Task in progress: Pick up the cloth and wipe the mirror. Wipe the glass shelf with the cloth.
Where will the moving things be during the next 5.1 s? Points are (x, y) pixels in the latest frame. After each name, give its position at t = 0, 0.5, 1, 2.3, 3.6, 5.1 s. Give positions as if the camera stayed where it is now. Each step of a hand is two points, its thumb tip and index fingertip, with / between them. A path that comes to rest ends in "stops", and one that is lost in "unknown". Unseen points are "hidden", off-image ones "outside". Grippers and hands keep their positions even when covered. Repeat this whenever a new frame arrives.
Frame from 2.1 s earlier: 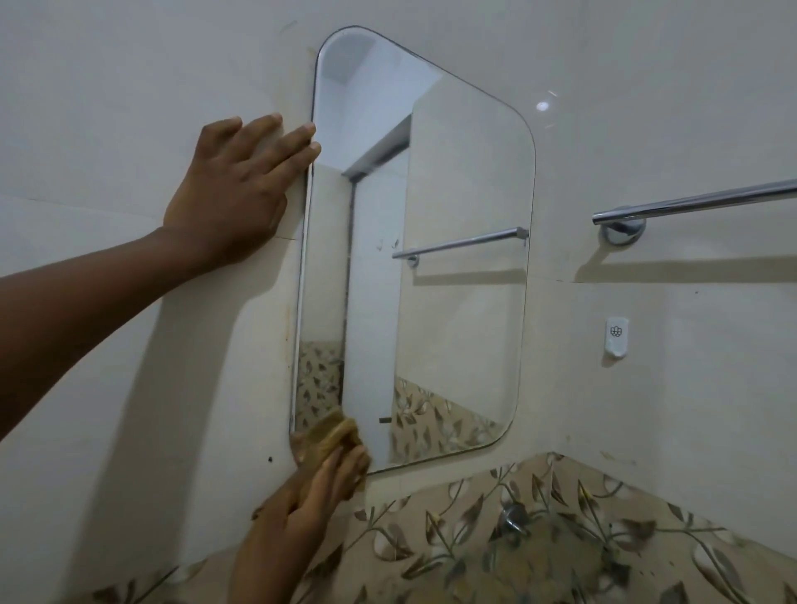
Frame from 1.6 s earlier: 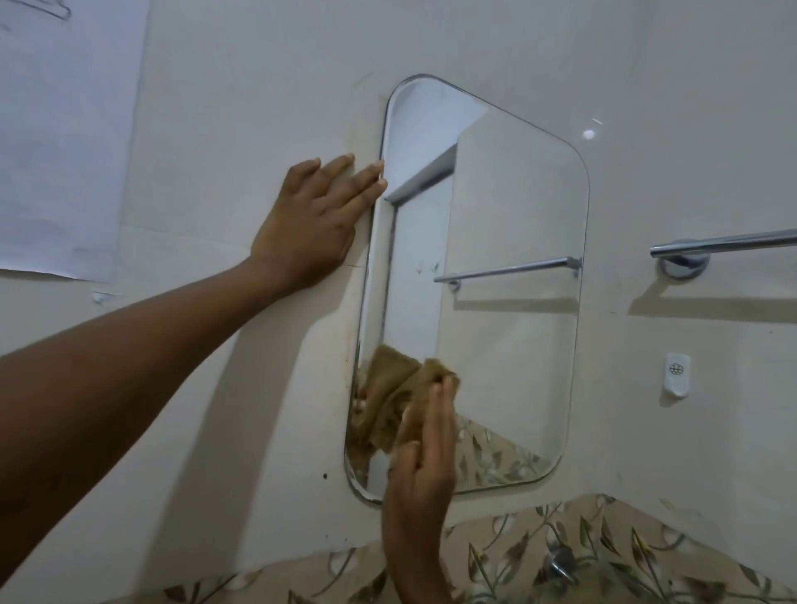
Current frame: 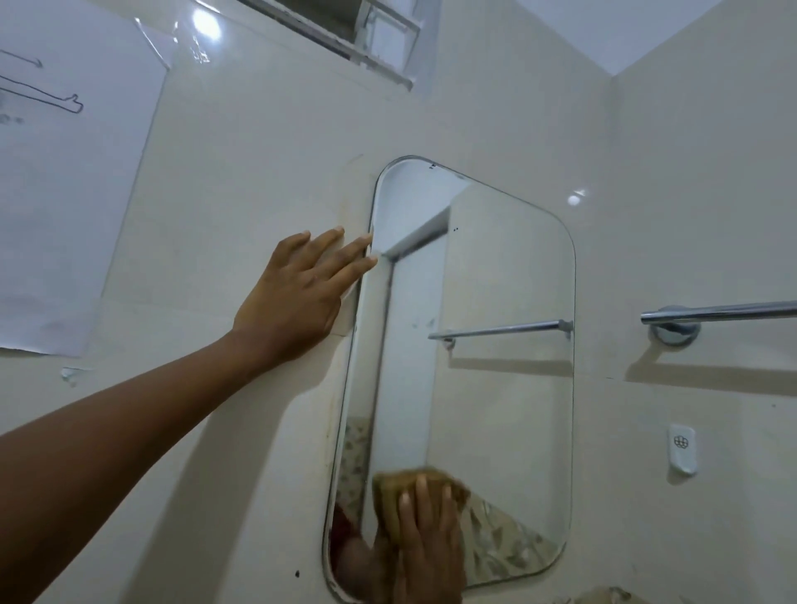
mustard-brown cloth: (421, 497) (452, 195) (563, 269) (535, 350) (376, 530) outside
left hand: (330, 284)/(362, 255) (330, 285)/(359, 257) (329, 284)/(358, 259) (332, 290)/(359, 269) (330, 289)/(362, 267) outside
right hand: (400, 505)/(405, 456) (431, 217)/(429, 182) (559, 281)/(561, 260) (519, 364)/(530, 336) (373, 579)/(365, 533) outside

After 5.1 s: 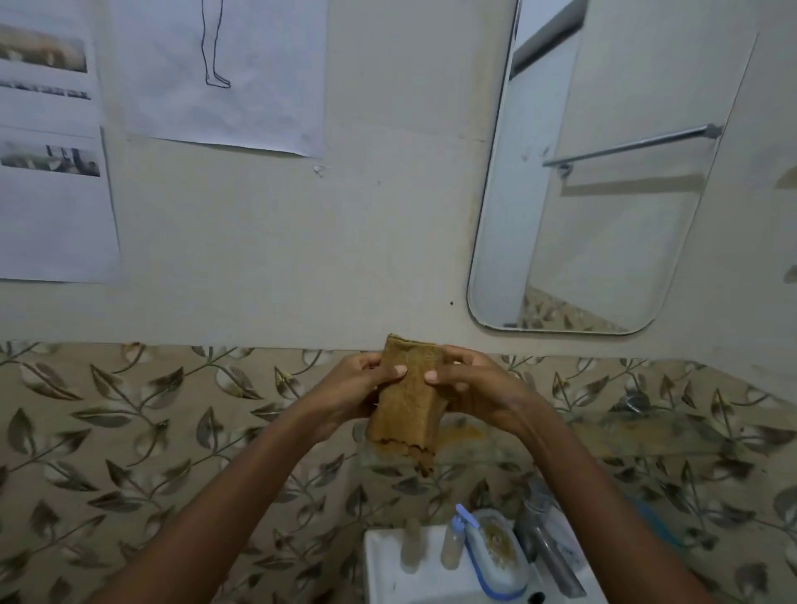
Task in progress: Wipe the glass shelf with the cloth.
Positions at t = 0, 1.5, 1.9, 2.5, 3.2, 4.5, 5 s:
mustard-brown cloth: (407, 401) (481, 429) (509, 426) (567, 426) (636, 432) (686, 420) (640, 433)
left hand: (407, 366)/(413, 365) (378, 418)/(391, 405) (434, 414)/(442, 405) (469, 408)/(478, 402) (487, 410)/(495, 407) (483, 411)/(502, 404) (483, 418)/(500, 417)
right hand: (420, 382)/(411, 356) (437, 447)/(429, 412) (465, 429)/(462, 403) (524, 423)/(522, 402) (598, 414)/(594, 403) (660, 411)/(663, 411) (612, 417)/(625, 417)

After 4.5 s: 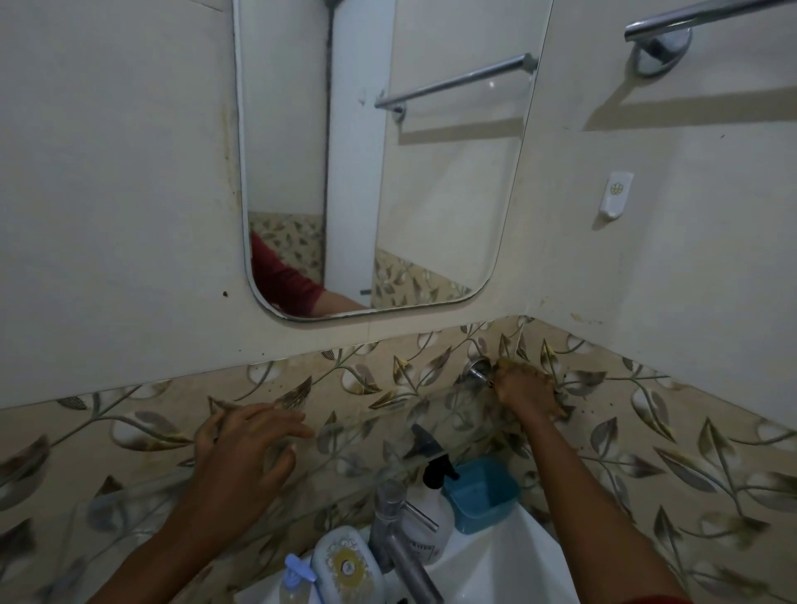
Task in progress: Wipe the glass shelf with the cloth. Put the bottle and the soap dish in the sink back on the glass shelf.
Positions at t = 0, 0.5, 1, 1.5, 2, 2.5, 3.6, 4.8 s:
mustard-brown cloth: (523, 379) (484, 405) (395, 433) (244, 500) outside outside (495, 487) (478, 512)
left hand: (292, 446)/(319, 428) (288, 461)/(316, 451) (196, 509)/(231, 477) (59, 557)/(79, 505) outside outside (487, 494)/(494, 497) outside
right hand: (501, 375)/(503, 372) (457, 396)/(470, 389) (360, 432)/(372, 409) (164, 537)/(180, 534) outside outside (511, 472)/(504, 475) outside

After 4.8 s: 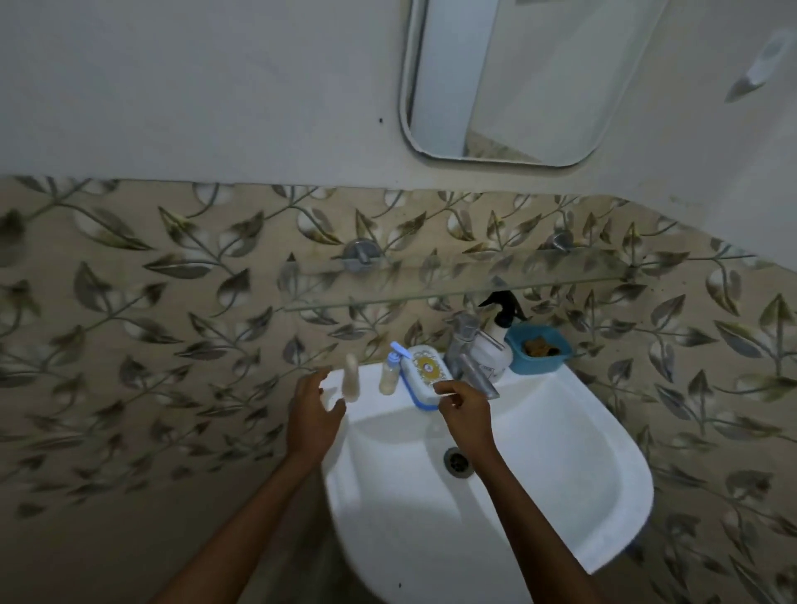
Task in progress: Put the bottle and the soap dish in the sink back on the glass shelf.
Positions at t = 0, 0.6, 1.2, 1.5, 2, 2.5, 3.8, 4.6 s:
beige squeeze bottle: (351, 377) (354, 372) (342, 391) (346, 341) (326, 230) (323, 236) stops
small clear bottle with blue pump: (391, 371) (391, 371) (395, 369) (398, 365) (407, 320) (405, 235) stops
white and blue soap dish: (426, 375) (426, 375) (426, 375) (426, 375) (426, 375) (426, 375) (425, 373) (503, 251)
left hand: (340, 406)/(327, 374) (374, 385)/(355, 361) (345, 373)/(335, 354) (360, 322)/(344, 277) (355, 215)/(349, 156) (346, 227)/(330, 173) (367, 394)/(380, 387) (416, 324)/(430, 324)
right hand: (449, 407)/(435, 392) (416, 391)/(417, 362) (379, 376)/(398, 367) (379, 373)/(394, 367) (386, 322)/(404, 320) (386, 239)/(400, 236) (411, 394)/(443, 363) (484, 268)/(526, 242)

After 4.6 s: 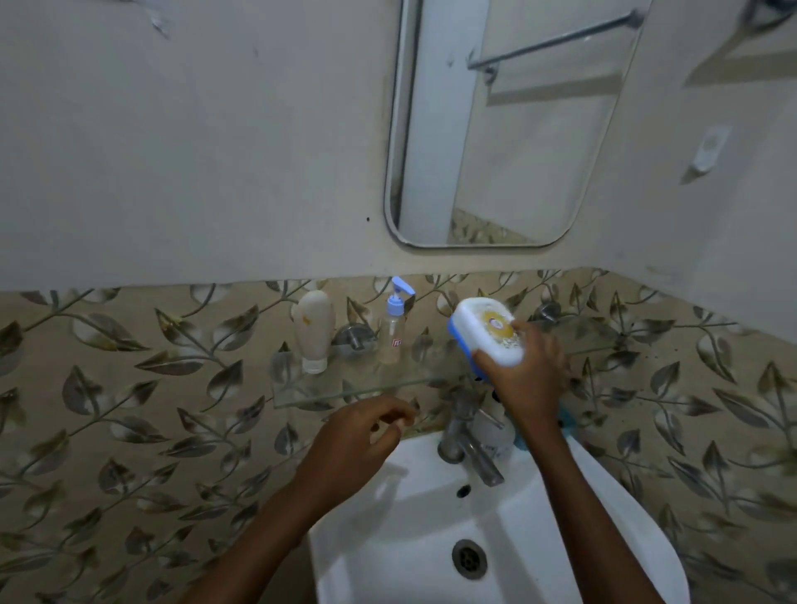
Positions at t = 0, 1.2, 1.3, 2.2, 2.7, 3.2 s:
white and blue soap dish: (487, 336) (466, 338) stops
white spray bottle with black trigger: (494, 430) (493, 420) (491, 421) (616, 387) (604, 285) (601, 296)
left hand: (404, 420)/(419, 415) (434, 406)/(450, 408) (439, 399)/(454, 402) (495, 320)/(512, 323) (488, 284)/(506, 280) (470, 289)/(486, 285)
right hand: (471, 353)/(509, 323) (491, 404)/(498, 398) (487, 407)/(495, 401) (629, 360)/(634, 356) (609, 258)/(618, 260) (602, 265)/(609, 271)

